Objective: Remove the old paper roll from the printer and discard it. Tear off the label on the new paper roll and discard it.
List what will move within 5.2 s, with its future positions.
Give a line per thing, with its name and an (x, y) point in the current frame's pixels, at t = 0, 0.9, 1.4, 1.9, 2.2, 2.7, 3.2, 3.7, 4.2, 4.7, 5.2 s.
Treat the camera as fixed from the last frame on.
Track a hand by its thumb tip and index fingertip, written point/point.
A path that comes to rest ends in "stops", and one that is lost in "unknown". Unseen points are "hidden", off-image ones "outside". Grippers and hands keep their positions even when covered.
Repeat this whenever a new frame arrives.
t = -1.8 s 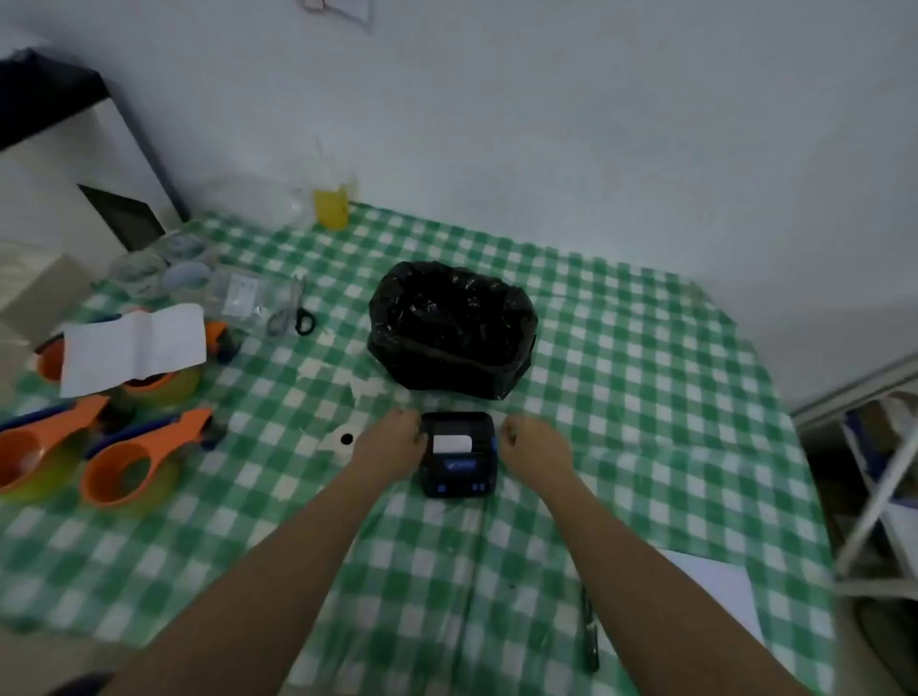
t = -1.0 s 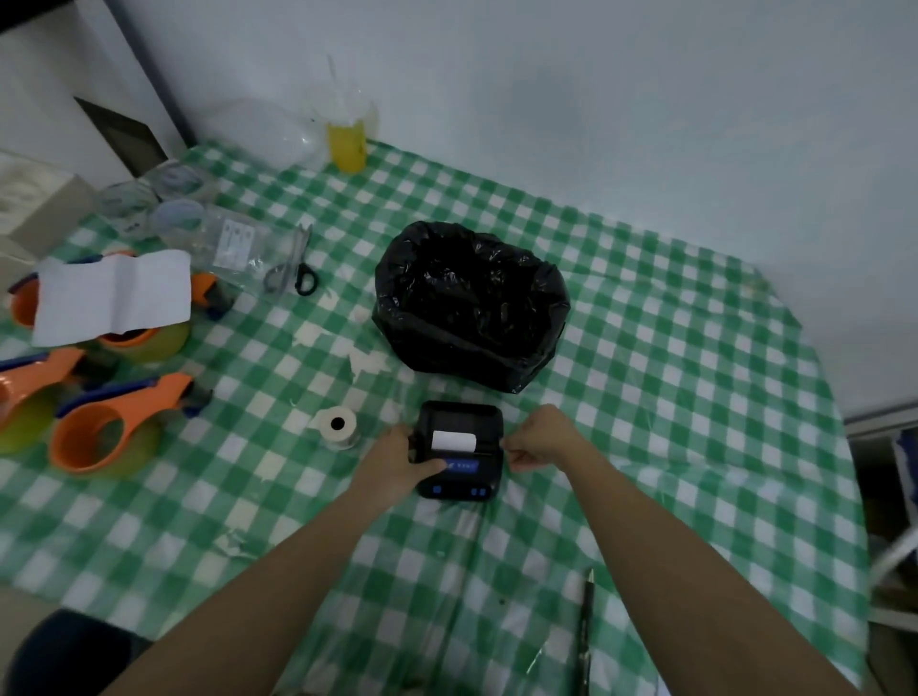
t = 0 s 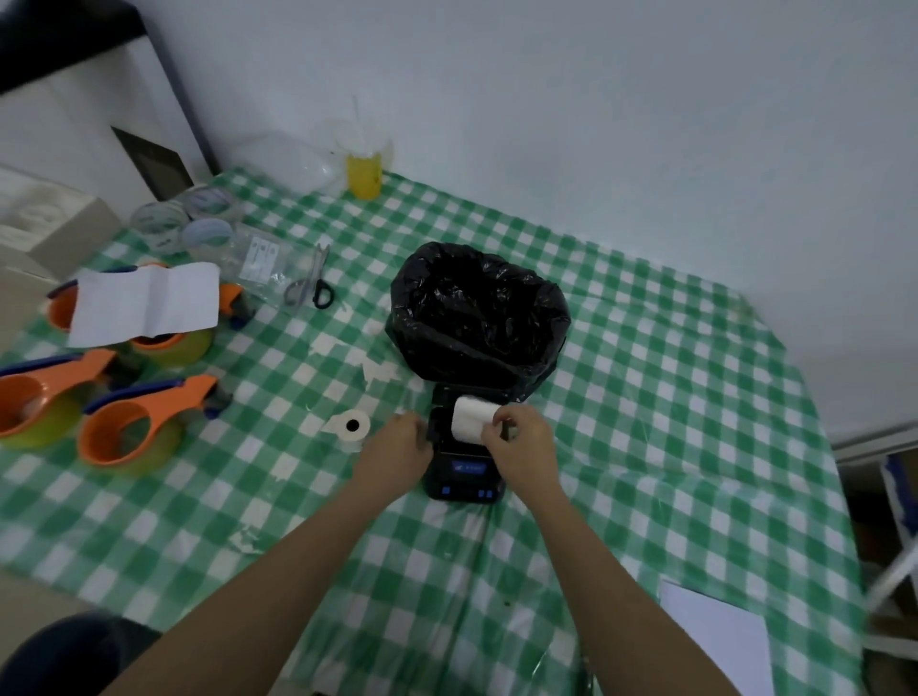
old white paper roll: (475, 420) (449, 324) stops
new white paper roll: (351, 428) (357, 425) (446, 409) (471, 413) (473, 426) (476, 440) (482, 426) (480, 416) (475, 410) (468, 409) (439, 381)
small red-bordered label: hidden hidden (453, 405) (474, 400) (474, 412) (476, 424) (484, 410) (484, 401) (479, 394) (474, 399) (505, 320)
left hand: (430, 441)/(420, 428) (356, 443)/(359, 409) (444, 417)/(440, 381) (453, 373)/(467, 391) (458, 378)/(465, 398) (477, 392)/(474, 415) (474, 373)/(477, 394) (471, 367)/(467, 393) (462, 361)/(455, 391) (455, 359)/(446, 398) (425, 340)/(423, 372)
right hand: (486, 425)/(490, 426) (462, 380)/(453, 369) (471, 392)/(460, 374) (492, 393)/(472, 386) (491, 397)/(478, 385) (491, 405)/(485, 400) (506, 393)/(497, 393) (506, 388)/(503, 376) (507, 389)/(498, 391) (504, 392)/(499, 399) (523, 326)/(514, 329)

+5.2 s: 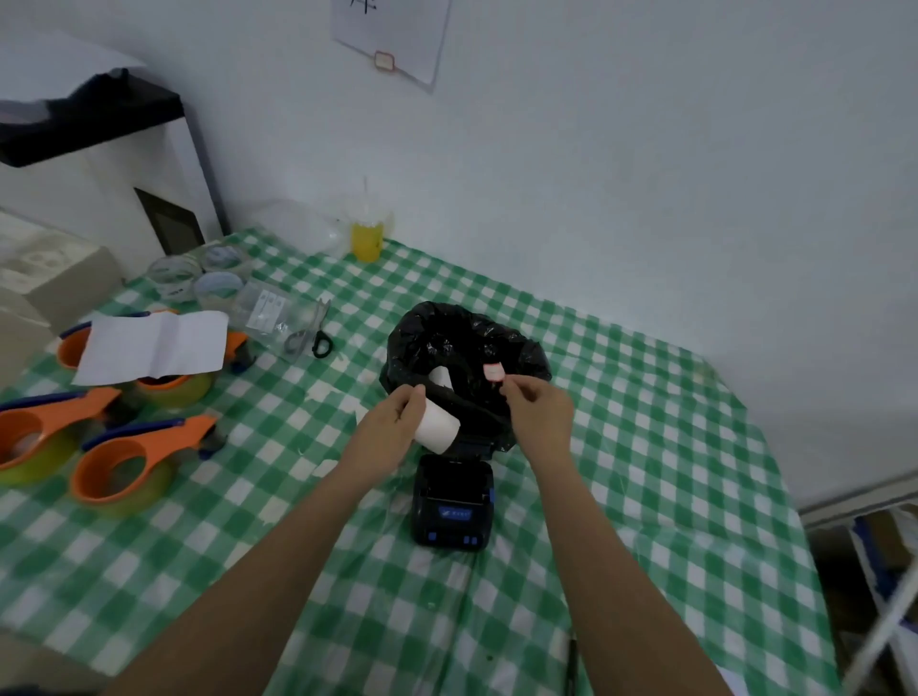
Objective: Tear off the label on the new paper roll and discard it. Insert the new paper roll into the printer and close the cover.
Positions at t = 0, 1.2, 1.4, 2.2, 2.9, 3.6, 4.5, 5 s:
new white paper roll: (435, 425) (447, 414) (459, 418) (476, 448) (456, 470) (451, 478) hidden hidden
left hand: (423, 387)/(419, 417) (436, 376)/(444, 401) (445, 381)/(448, 387) (474, 468)/(491, 424) (429, 449)/(429, 430) (434, 435)/(438, 409) (423, 481)/(440, 465) (425, 497)/(440, 468)
right hand: (510, 377)/(502, 380) (442, 419)/(443, 397) (460, 420)/(457, 412) (491, 459)/(481, 404) (457, 487)/(466, 457) (463, 497)/(460, 486) (469, 493)/(467, 500) (474, 497)/(470, 488)

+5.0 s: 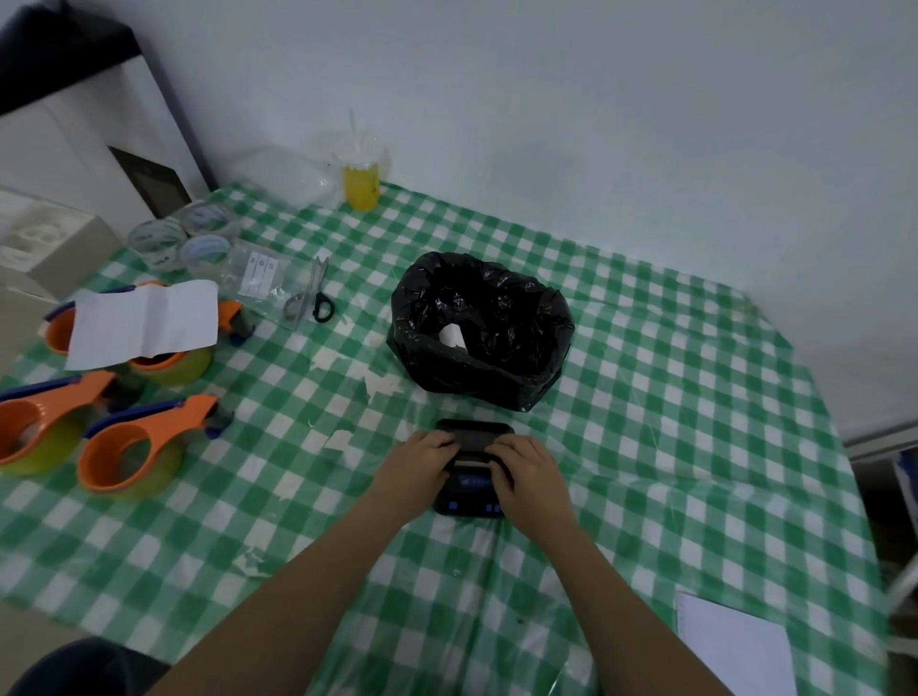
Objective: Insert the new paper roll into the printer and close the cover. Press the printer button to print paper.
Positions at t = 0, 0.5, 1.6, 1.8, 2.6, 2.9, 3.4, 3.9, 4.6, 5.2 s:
left hand: (441, 466)/(455, 434) (439, 487)/(450, 454) (452, 504)/(448, 474) (453, 503)/(449, 475) (452, 504)/(449, 477) (453, 504)/(449, 476) (453, 504)/(451, 479) (453, 504)/(451, 479) (439, 491)/(437, 465) (438, 492)/(437, 467)
right hand: (493, 465)/(489, 455) (507, 490)/(493, 457) (527, 533)/(524, 504) (527, 531)/(522, 502) (528, 531)/(524, 503) (529, 531)/(525, 504) (526, 528)/(524, 498) (513, 516)/(525, 483) (510, 508)/(519, 478) (512, 508)/(524, 480)

